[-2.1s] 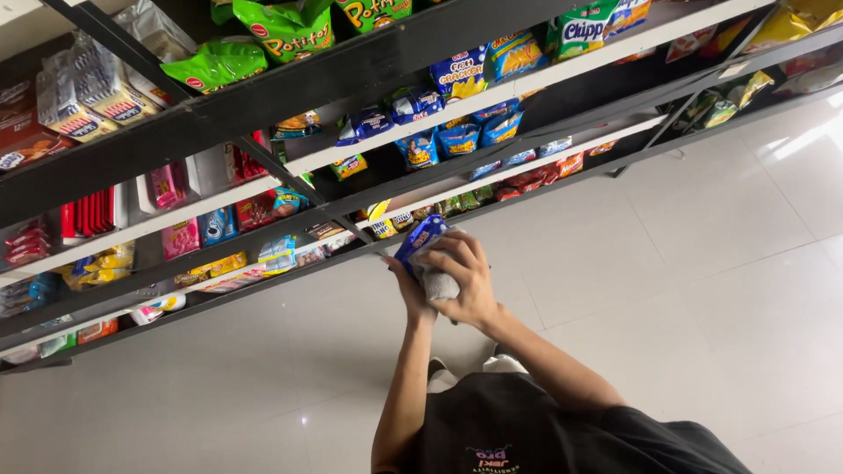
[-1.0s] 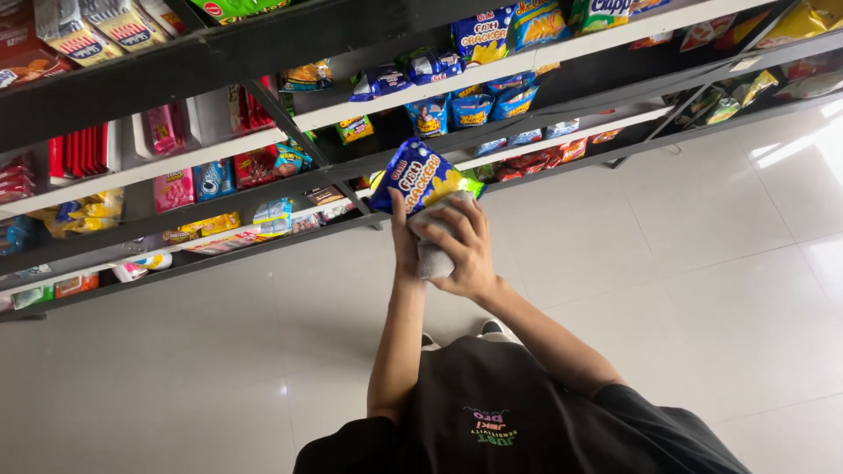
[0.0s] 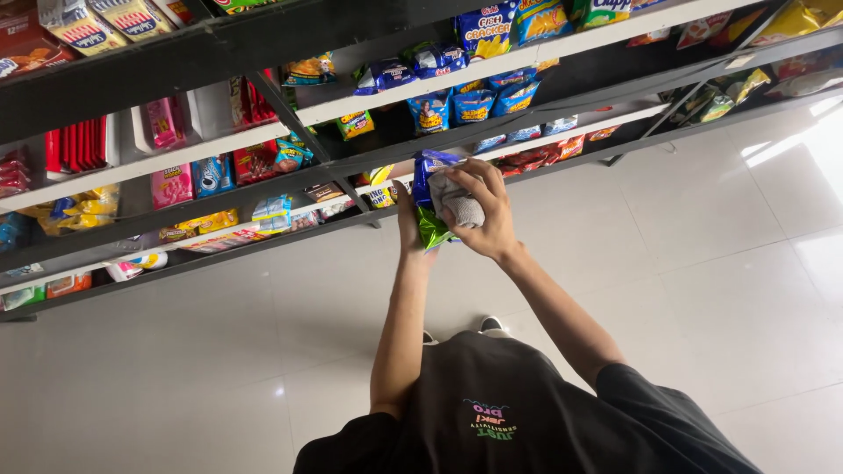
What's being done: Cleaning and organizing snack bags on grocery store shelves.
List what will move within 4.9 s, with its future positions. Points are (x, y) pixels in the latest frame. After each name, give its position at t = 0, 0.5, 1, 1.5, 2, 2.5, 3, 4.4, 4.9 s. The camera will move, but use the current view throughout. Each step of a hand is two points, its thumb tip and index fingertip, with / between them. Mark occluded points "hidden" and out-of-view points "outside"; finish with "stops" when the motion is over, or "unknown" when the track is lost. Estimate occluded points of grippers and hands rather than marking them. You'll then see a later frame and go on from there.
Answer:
grey cleaning cloth: (454, 201) (458, 190) (454, 187) (437, 216) (428, 232) (443, 229) (446, 228) (464, 204) (520, 141)
blue and green fish cracker bag: (433, 198) (435, 213) (435, 222) (430, 220) (407, 208) (406, 205) (409, 220) (407, 159) (446, 113)
left hand: (394, 183)/(430, 173) (408, 203)/(437, 187) (414, 209)/(434, 189) (403, 211)/(422, 189) (396, 210)/(410, 185) (382, 208)/(397, 187) (382, 219)/(385, 178) (417, 156)/(377, 147) (453, 123)/(414, 110)
right hand: (441, 215)/(447, 172) (440, 196)/(450, 161) (435, 195)/(443, 159) (417, 233)/(419, 186) (409, 247)/(412, 211) (427, 244)/(430, 211) (433, 246)/(436, 209) (456, 209)/(450, 181) (511, 150)/(501, 118)

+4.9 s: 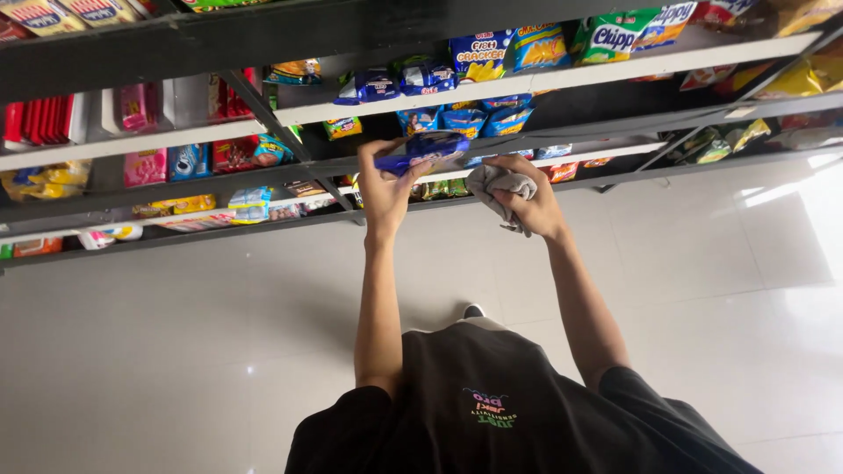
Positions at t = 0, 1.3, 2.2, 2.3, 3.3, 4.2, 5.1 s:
grey cleaning cloth: (499, 191) (499, 138) (441, 141) (433, 140) (402, 129) (335, 156) (376, 190)
blue and green fish cracker bag: (424, 154) (418, 30) (421, 41) stops
teal cheese curls bag: (294, 71) (294, 71) (294, 71) (294, 71) (345, 50) (316, 192) (375, 206)
left hand: (432, 164)/(394, 144) (387, 50)/(389, 38) (322, 108)/(323, 102) (329, 109)/(327, 98) (343, 71)/(337, 63) (308, 183)/(317, 178) (365, 199)/(392, 180)
right hand: (489, 200)/(483, 164) (495, 146)/(491, 114) (433, 146)/(426, 120) (424, 145)/(417, 119) (398, 130)/(394, 105) (326, 166)/(328, 127) (354, 199)/(367, 163)

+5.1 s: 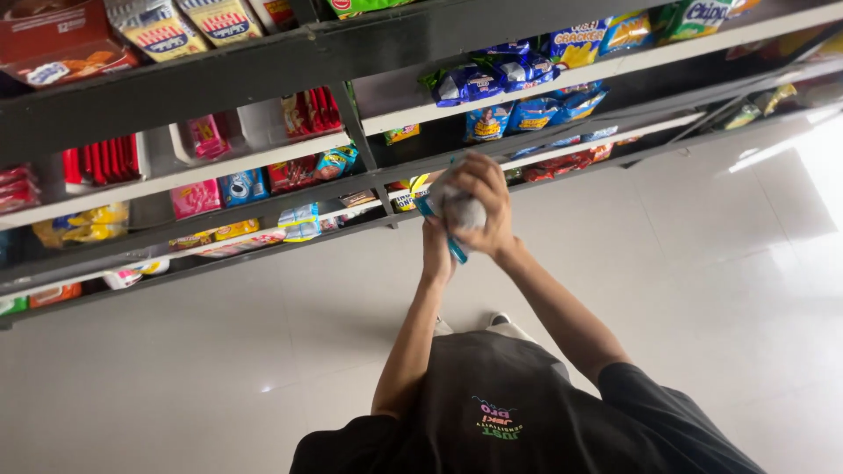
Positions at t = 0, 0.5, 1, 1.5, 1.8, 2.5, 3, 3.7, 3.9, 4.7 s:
grey cleaning cloth: (460, 205) (499, 197) (507, 202) (517, 205) (531, 182) (503, 246) (510, 232) (514, 215) (519, 217) (503, 224)
teal cheese curls bag: (440, 221) (467, 205) (478, 217) (471, 203) (465, 204) (481, 200) (494, 194) (492, 208) (491, 218) (484, 179)
left hand: (429, 215)/(448, 191) (452, 203)/(451, 195) (451, 224)/(448, 199) (456, 209)/(452, 192) (428, 217)/(431, 192) (430, 197)/(458, 185) (462, 212)/(452, 167) (465, 219)/(467, 185) (452, 228)/(455, 183) (447, 214)/(465, 184)
right hand: (439, 218)/(446, 179) (480, 203)/(486, 168) (488, 211)/(491, 179) (496, 218)/(500, 186) (520, 180)/(527, 155) (487, 264)/(481, 232) (493, 245)/(501, 213) (491, 217)/(501, 190) (502, 221)/(511, 195) (480, 243)/(481, 199)

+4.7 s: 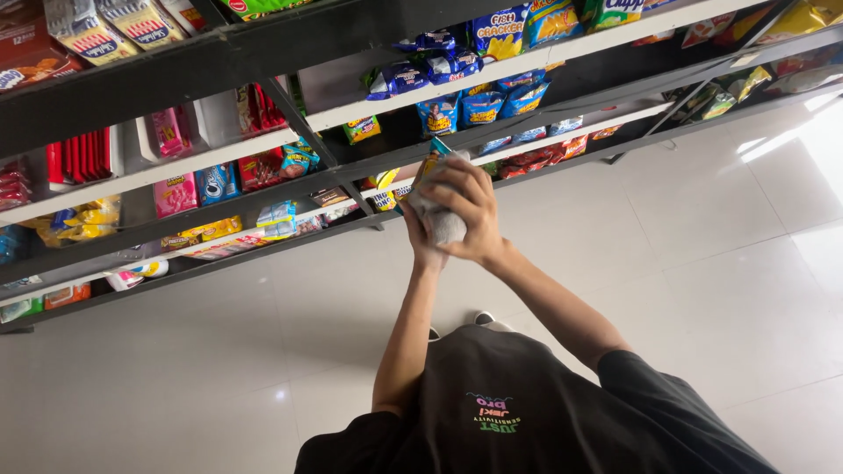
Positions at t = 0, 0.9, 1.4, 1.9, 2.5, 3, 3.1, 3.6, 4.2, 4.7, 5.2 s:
grey cleaning cloth: (441, 213) (465, 202) (459, 174) (457, 195) (457, 177) (447, 195) (449, 200) (435, 223) (419, 236) (422, 224) (418, 200)
teal cheese curls bag: (429, 171) (412, 206) (443, 233) (406, 208) (440, 233) (421, 226) (413, 216) (412, 196) (399, 199) (394, 198) (421, 236)
left hand: (403, 208)/(423, 180) (404, 204)/(406, 197) (455, 233)/(442, 197) (408, 216)/(393, 201) (451, 235)/(438, 197) (425, 222)/(408, 200) (411, 209)/(399, 184) (370, 199)/(404, 179) (352, 211)/(391, 190) (346, 206)/(379, 182) (380, 217)/(402, 195)
right hand: (419, 232)/(420, 190) (448, 225)/(450, 185) (440, 183)/(445, 149) (436, 218)/(442, 185) (437, 185)/(441, 153) (430, 212)/(434, 180) (432, 227)/(435, 190) (418, 242)/(412, 213) (406, 253)/(397, 232) (407, 238)/(399, 218) (395, 214)/(396, 187)

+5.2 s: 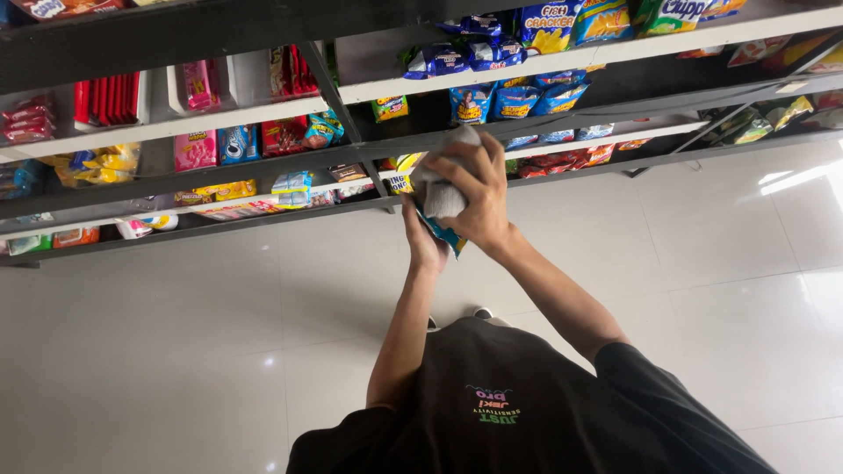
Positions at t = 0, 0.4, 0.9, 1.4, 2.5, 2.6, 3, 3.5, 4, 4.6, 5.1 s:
grey cleaning cloth: (444, 182) (442, 224) (457, 201) (468, 165) (439, 218) (451, 209) (488, 153) (518, 154) (480, 187) (445, 168) (442, 136)
teal cheese curls bag: (439, 221) (421, 183) (425, 199) (395, 188) (424, 182) (425, 195) (467, 212) (425, 159) (439, 163) (383, 147) (351, 35)
left hand: (401, 196)/(424, 178) (383, 175)/(417, 161) (422, 203)/(427, 189) (374, 189)/(388, 185) (399, 183)/(428, 173) (413, 180)/(435, 169) (473, 211)/(457, 187) (416, 164)/(384, 137) (404, 182)/(406, 138) (389, 162)/(370, 126) (345, 56)/(333, 44)
right hand: (419, 193)/(425, 165) (423, 239)/(421, 218) (432, 222)/(437, 179) (461, 169)/(467, 136) (420, 228)/(424, 199) (433, 214)/(441, 182) (475, 152)/(482, 117) (509, 149)/(515, 119) (464, 188)/(461, 156) (424, 183)/(428, 138) (425, 141)/(442, 103)

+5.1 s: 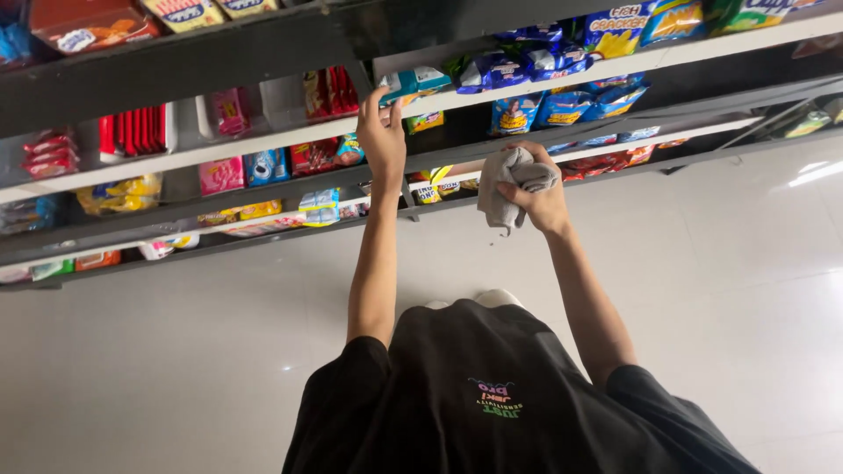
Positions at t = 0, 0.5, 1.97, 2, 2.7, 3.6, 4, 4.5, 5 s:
grey cleaning cloth: (510, 184) (524, 196) (705, 238) (715, 241) outside outside outside outside outside
teal cheese curls bag: (414, 86) (412, 100) (403, 117) (403, 117) (403, 117) hidden hidden hidden hidden
left hand: (400, 101)/(389, 90) (402, 123)/(396, 104) (603, 179)/(606, 166) (615, 182)/(617, 169) (808, 189)/(798, 180) outside outside outside outside
right hand: (492, 191)/(508, 150) (498, 201)/(514, 157) (675, 234)/(710, 200) (684, 237)/(719, 203) outside outside outside outside outside

